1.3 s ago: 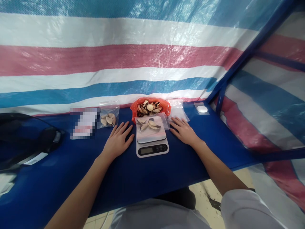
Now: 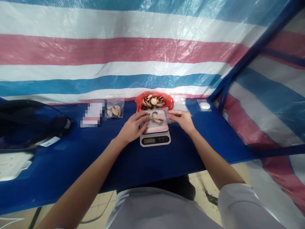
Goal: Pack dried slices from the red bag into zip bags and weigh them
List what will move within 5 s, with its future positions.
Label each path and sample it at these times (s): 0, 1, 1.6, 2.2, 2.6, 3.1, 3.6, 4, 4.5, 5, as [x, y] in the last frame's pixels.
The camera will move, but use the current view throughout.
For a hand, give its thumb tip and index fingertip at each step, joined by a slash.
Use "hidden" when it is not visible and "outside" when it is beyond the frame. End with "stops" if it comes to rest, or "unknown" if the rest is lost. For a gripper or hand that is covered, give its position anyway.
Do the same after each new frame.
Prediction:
clear zip bag filled with dried slices: [155, 118] [152, 113] [153, 119] [154, 122] [154, 123] [155, 122] [155, 123] stops
left hand: [148, 123]/[151, 117] [152, 100]/[151, 104] [148, 99]/[149, 104] [146, 106]/[144, 107] [145, 106]/[144, 109] [146, 106]/[145, 109] [148, 108]/[147, 110] [147, 109]/[146, 111] [148, 110]/[147, 111] [150, 110]/[149, 111]
right hand: [167, 116]/[167, 113] [163, 102]/[161, 98] [158, 101]/[158, 103] [162, 104]/[161, 107] [161, 105]/[161, 109] [162, 104]/[162, 108] [161, 105]/[161, 107] [159, 108]/[159, 109] [156, 110]/[156, 111] [158, 107]/[157, 110]

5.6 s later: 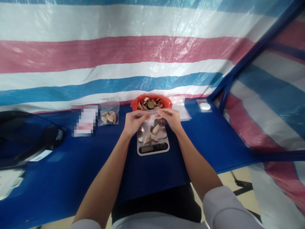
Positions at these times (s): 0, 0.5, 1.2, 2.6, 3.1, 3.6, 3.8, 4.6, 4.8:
clear zip bag filled with dried slices: [152, 129] [151, 130] [152, 130] [153, 130] [152, 128] [148, 126] [142, 124] [120, 112] [120, 114]
left hand: [151, 115]/[149, 114] [151, 115]/[150, 115] [148, 114]/[148, 116] [148, 115]/[149, 117] [144, 113]/[146, 116] [138, 111]/[140, 114] [130, 109]/[133, 112] [107, 104]/[109, 102] [108, 111]/[112, 108]
right hand: [158, 112]/[157, 112] [156, 113]/[156, 115] [156, 113]/[157, 114] [158, 111]/[157, 113] [158, 111]/[158, 112] [153, 111]/[152, 113] [145, 108]/[145, 108] [128, 100]/[126, 98] [127, 105]/[123, 101]

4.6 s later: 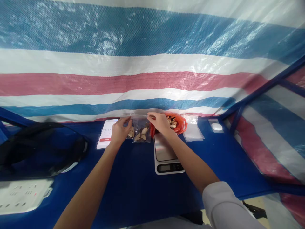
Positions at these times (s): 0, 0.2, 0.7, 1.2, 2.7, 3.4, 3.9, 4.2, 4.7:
left hand: [132, 121]/[132, 117] [131, 127]/[133, 123] [131, 132]/[133, 127] [132, 132]/[133, 127] [153, 149]/[153, 141] stops
right hand: [149, 117]/[146, 114] [149, 123]/[145, 118] [142, 134]/[139, 129] [140, 132]/[137, 128] [186, 145]/[183, 138] [191, 141]/[186, 137] [188, 136]/[186, 133] [190, 135]/[187, 133] [195, 132]/[192, 130]

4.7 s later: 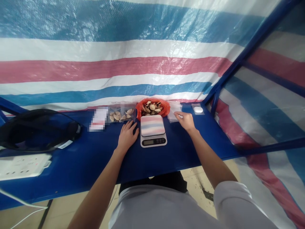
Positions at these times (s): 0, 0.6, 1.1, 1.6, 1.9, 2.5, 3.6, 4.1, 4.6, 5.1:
clear zip bag: [175, 113] [158, 123] [154, 118] [148, 115] [149, 115] [149, 110] [147, 115] [149, 118] [150, 117] [148, 111]
left hand: [137, 129]/[138, 123] [150, 112]/[152, 111] [149, 114]/[151, 113] [142, 108]/[142, 106] [143, 105]/[144, 104] [144, 107]/[145, 111] [143, 108]/[141, 113] [147, 110]/[146, 115] [143, 112]/[142, 117] [154, 122]/[146, 103]
right hand: [175, 114]/[173, 113] [165, 113]/[162, 114] [161, 109]/[159, 110] [160, 106]/[156, 111] [149, 111]/[149, 112] [153, 109]/[152, 110] [148, 110]/[147, 110] [149, 112]/[149, 112] [152, 110]/[151, 110] [147, 109]/[147, 109]

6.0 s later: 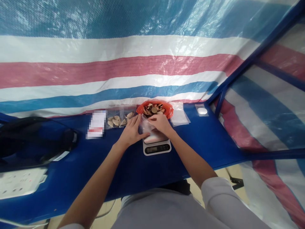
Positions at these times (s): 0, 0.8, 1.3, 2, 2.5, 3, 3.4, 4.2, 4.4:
clear zip bag: [147, 125] [148, 125] [148, 125] [144, 120] [143, 116] [143, 116] stops
left hand: [149, 133]/[142, 114] [150, 128]/[145, 113] [151, 128]/[146, 112] [150, 120]/[144, 109] [149, 116]/[145, 106] [149, 115]/[144, 105] stops

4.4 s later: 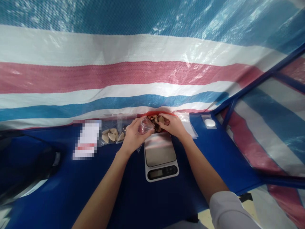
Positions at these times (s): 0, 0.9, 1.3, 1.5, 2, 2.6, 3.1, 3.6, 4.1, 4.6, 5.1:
clear zip bag: [144, 130] [144, 130] [144, 130] [144, 130] [149, 131] [149, 132] [149, 134] [149, 134] [146, 135] [141, 134] [142, 135]
handful of dried slices: [163, 120] [163, 121] [160, 120] [161, 118] [158, 122] [154, 126] [153, 128] [151, 131] [147, 132] [139, 147] [139, 148]
left hand: [153, 129]/[148, 117] [153, 129]/[149, 117] [153, 129]/[149, 117] [153, 130]/[149, 117] [157, 133]/[153, 119] [157, 134]/[152, 117] [157, 134]/[153, 117] [157, 135]/[153, 118] [158, 135]/[151, 117] [152, 132]/[145, 114] [152, 132]/[146, 115]
right hand: [160, 123]/[158, 114] [161, 123]/[159, 113] [158, 122]/[157, 114] [160, 120]/[160, 113] [159, 127]/[157, 114] [154, 131]/[151, 118] [155, 132]/[151, 120] [153, 132]/[151, 132] [153, 132]/[149, 130] [163, 124]/[160, 123] [164, 125]/[161, 124]

